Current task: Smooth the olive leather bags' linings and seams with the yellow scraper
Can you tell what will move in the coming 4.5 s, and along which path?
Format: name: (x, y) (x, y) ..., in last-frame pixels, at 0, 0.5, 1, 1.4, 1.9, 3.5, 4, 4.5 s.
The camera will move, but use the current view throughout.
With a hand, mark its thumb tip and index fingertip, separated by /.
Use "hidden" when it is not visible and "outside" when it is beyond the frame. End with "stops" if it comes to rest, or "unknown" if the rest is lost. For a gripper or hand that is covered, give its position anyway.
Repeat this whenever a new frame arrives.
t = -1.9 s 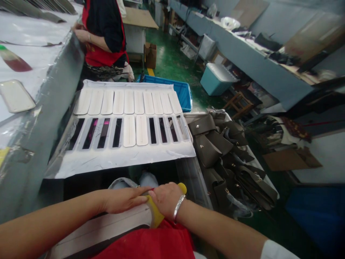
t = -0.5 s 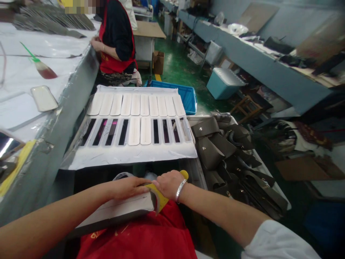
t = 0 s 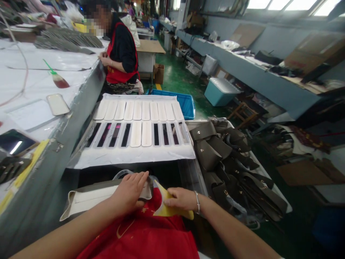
yellow plastic scraper: (169, 205) (164, 200) (158, 195) (159, 196) (149, 196) (152, 178) (147, 175) (142, 172)
olive leather bag: (105, 199) (102, 197) (99, 195) (100, 194) (98, 194) (97, 200) (95, 198) (92, 202)
left hand: (141, 199)/(148, 174) (137, 199)/(150, 171) (137, 199)/(148, 170) (137, 198)/(148, 171) (140, 203)/(145, 171) (136, 206)/(137, 180) (135, 200)/(137, 177) (109, 208)/(111, 183)

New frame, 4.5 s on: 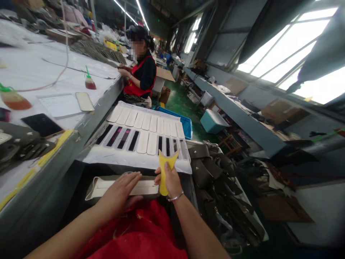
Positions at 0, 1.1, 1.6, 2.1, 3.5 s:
yellow plastic scraper: (165, 170) (106, 160) (107, 162) (110, 163) (138, 184)
olive leather bag: (123, 189) (123, 179) (129, 182) hidden (121, 188)
left hand: (136, 196)/(138, 176) (86, 172)/(100, 173) (88, 174)/(100, 179) unknown
right hand: (164, 162)/(157, 169) (78, 170)/(92, 170) (87, 174)/(95, 173) (83, 173)/(96, 172) (130, 174)/(136, 180)

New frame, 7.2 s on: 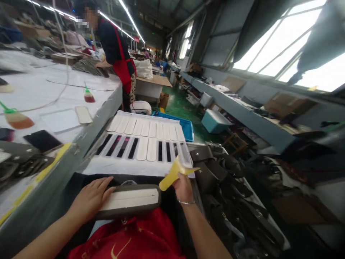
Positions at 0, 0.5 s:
right hand: (179, 172)/(176, 169) (165, 170)/(164, 166)

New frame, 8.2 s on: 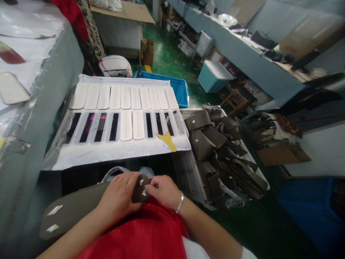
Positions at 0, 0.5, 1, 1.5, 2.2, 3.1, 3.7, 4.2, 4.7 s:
olive leather bag: (108, 179) (103, 181) (81, 184) (75, 186) (69, 191) (76, 189) (87, 188) (99, 183) (101, 179)
olive leather base panel with studs: (94, 203) (105, 199) (93, 201) (90, 203) (81, 203) (89, 202) (92, 206) (102, 202) (103, 197)
left hand: (139, 196)/(142, 177) (22, 217)/(25, 222) (31, 219)/(28, 232) (32, 218)/(29, 230) (32, 220)/(18, 233) (37, 222)/(20, 234) (78, 228)/(78, 184) (100, 220)/(102, 187) (100, 215)/(102, 183)
right hand: (148, 188)/(151, 193) (144, 186)/(150, 193) (137, 186)/(148, 191) (139, 186)/(152, 190) (31, 244)/(43, 202) (27, 247)/(45, 199) (119, 220)/(122, 171) (111, 221)/(113, 181) (112, 215)/(115, 179)

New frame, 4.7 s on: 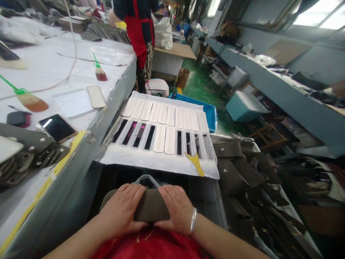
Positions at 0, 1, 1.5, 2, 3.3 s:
olive leather bag: (149, 187) (145, 202) (139, 198) (141, 194) (139, 193)
olive leather base panel with studs: (148, 206) (143, 222) (136, 217) (137, 212) (140, 212)
left hand: (144, 223)/(148, 192) (139, 189)/(142, 174) (167, 214)/(169, 197) (167, 213)/(170, 196) (103, 210)/(110, 194)
right hand: (156, 228)/(158, 191) (173, 184)/(174, 173) (183, 226)/(179, 201) (180, 217)/(178, 198) (164, 206)/(162, 192)

